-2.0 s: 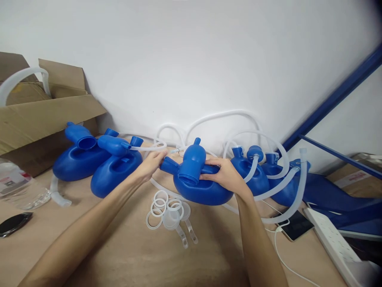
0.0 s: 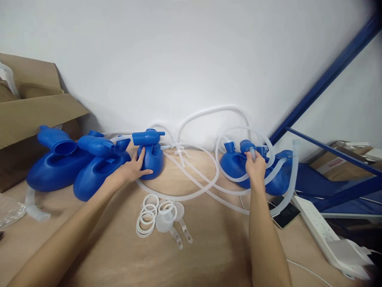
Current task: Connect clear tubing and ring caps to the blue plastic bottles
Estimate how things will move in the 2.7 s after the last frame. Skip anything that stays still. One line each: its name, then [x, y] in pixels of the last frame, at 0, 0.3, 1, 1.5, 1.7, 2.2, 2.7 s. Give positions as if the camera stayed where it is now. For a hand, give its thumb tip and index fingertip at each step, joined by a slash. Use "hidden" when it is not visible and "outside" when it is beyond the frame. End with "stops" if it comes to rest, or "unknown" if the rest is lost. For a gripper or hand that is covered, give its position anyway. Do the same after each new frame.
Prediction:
blue plastic bottle: [239, 168] [242, 161] [232, 172] [201, 172] [203, 172] [217, 174] [219, 178]
blue funnel attachment: [248, 147] [254, 141] [238, 142] [199, 147] [201, 149] [214, 151] [216, 155]
clear corrugated tube: [230, 130] [215, 152] [191, 177] [182, 165] [190, 170] [217, 177] [203, 192]
left hand: [152, 168]/[143, 146] [151, 170]/[145, 150] [183, 165]/[178, 139] [172, 152]/[173, 139] [179, 159]/[182, 156] [195, 161]/[195, 162] [196, 161]/[197, 165]
right hand: [247, 151]/[245, 151] [263, 147]/[262, 144] [267, 140]/[262, 136] [215, 145]/[214, 142] [213, 146]/[212, 144] [219, 151]/[220, 150] [226, 153]/[216, 154]

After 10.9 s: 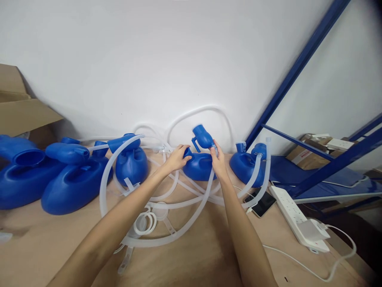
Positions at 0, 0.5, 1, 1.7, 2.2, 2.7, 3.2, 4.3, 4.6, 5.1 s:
blue funnel attachment: [203, 137] [191, 141] [185, 143] [186, 143] [192, 152] [174, 163] [170, 166] [179, 162] [179, 173] [194, 155]
clear corrugated tube: [146, 242] [148, 251] [137, 259] [87, 260] [88, 258] [86, 267] [89, 269] [84, 278] [87, 277] [88, 273]
clear ring cap with strap: hidden hidden [165, 134] [169, 132] [175, 141] [156, 153] [152, 157] [156, 153] [156, 170] [130, 186]
left hand: [190, 156]/[191, 147] [179, 155]/[179, 148] [164, 155]/[162, 164] [163, 151]/[167, 158] [161, 146]/[166, 147] [156, 144]/[163, 145] [154, 141]/[162, 147] [162, 164]/[156, 170] [162, 181]/[159, 190] [130, 196]/[122, 197]
right hand: [212, 146]/[213, 138] [211, 147]/[202, 139] [206, 149]/[198, 141] [205, 152]/[201, 137] [186, 164]/[197, 143] [171, 174]/[179, 150] [171, 177]/[177, 156] [178, 176]/[185, 150] [185, 186]/[181, 156] [191, 170]/[199, 145]

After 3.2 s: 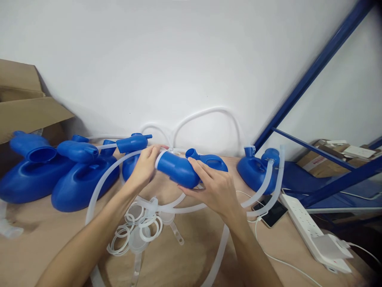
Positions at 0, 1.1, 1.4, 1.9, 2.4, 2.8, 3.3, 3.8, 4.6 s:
blue funnel attachment: [178, 169] [184, 166] [185, 178] [204, 160] [197, 156] [164, 165] [165, 159] [159, 152] [184, 164]
clear corrugated tube: [97, 275] [93, 286] [95, 285] [97, 282] [83, 282] [84, 282] [83, 284] [79, 281] [71, 231]
clear ring cap with strap: [160, 159] [166, 156] [166, 174] [137, 188] hidden hidden hidden hidden hidden
left hand: [163, 143]/[170, 149] [173, 168]/[165, 173] [173, 186]/[168, 195] [137, 198]/[129, 199] [140, 182]/[140, 166] [164, 168]/[165, 151] [163, 159]/[161, 145] [160, 155]/[156, 141] [180, 168]/[175, 149]
right hand: [180, 180]/[187, 159] [187, 181]/[194, 153] [194, 191]/[191, 160] [201, 175]/[209, 149] [194, 170]/[204, 146] [175, 183]/[183, 154] [198, 163]/[196, 157] [205, 159]/[208, 141] [196, 169]/[213, 172]

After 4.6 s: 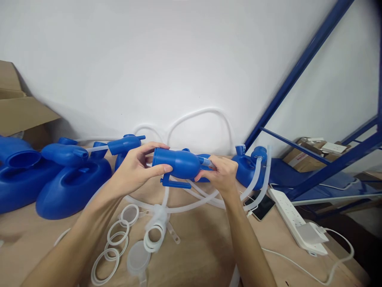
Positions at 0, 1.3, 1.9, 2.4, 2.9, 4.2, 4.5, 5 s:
blue plastic bottle: [201, 171] [206, 170] [213, 166] [204, 165] [207, 160] stops
blue funnel attachment: [177, 163] [209, 150] [204, 143] stops
clear corrugated tube: [61, 238] [91, 267] [91, 267] [91, 267] [91, 267] [180, 243] [173, 207] [173, 181]
left hand: [174, 167]/[169, 149] [213, 161]/[207, 150] [176, 215]/[186, 191] unknown
right hand: [190, 168]/[206, 171] [211, 161]/[209, 156] [216, 157]/[222, 154] [206, 160]/[214, 155] [217, 174]/[221, 160] [253, 147]/[250, 151] [242, 150]/[239, 150] [218, 161]/[215, 160]

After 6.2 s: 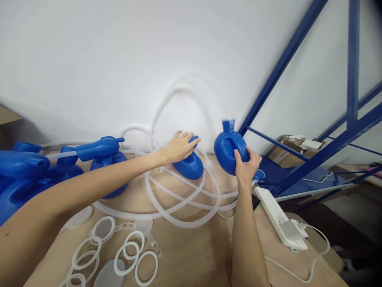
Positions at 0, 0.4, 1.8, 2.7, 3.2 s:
blue plastic bottle: [231, 151] [225, 152] [212, 181] [173, 194] [209, 173]
clear corrugated tube: [179, 84] [138, 68] [143, 76] [171, 124] [171, 124]
clear ring cap with strap: hidden hidden [163, 148] [136, 174] [123, 214]
left hand: [194, 147]/[199, 140] [205, 132]/[204, 126] [154, 139]/[157, 131] [143, 176]/[123, 188] [127, 216]/[106, 225]
right hand: [237, 150]/[244, 146] [224, 150]/[226, 141] [221, 165]/[215, 154] [199, 169]/[189, 162] [235, 158]/[228, 149]

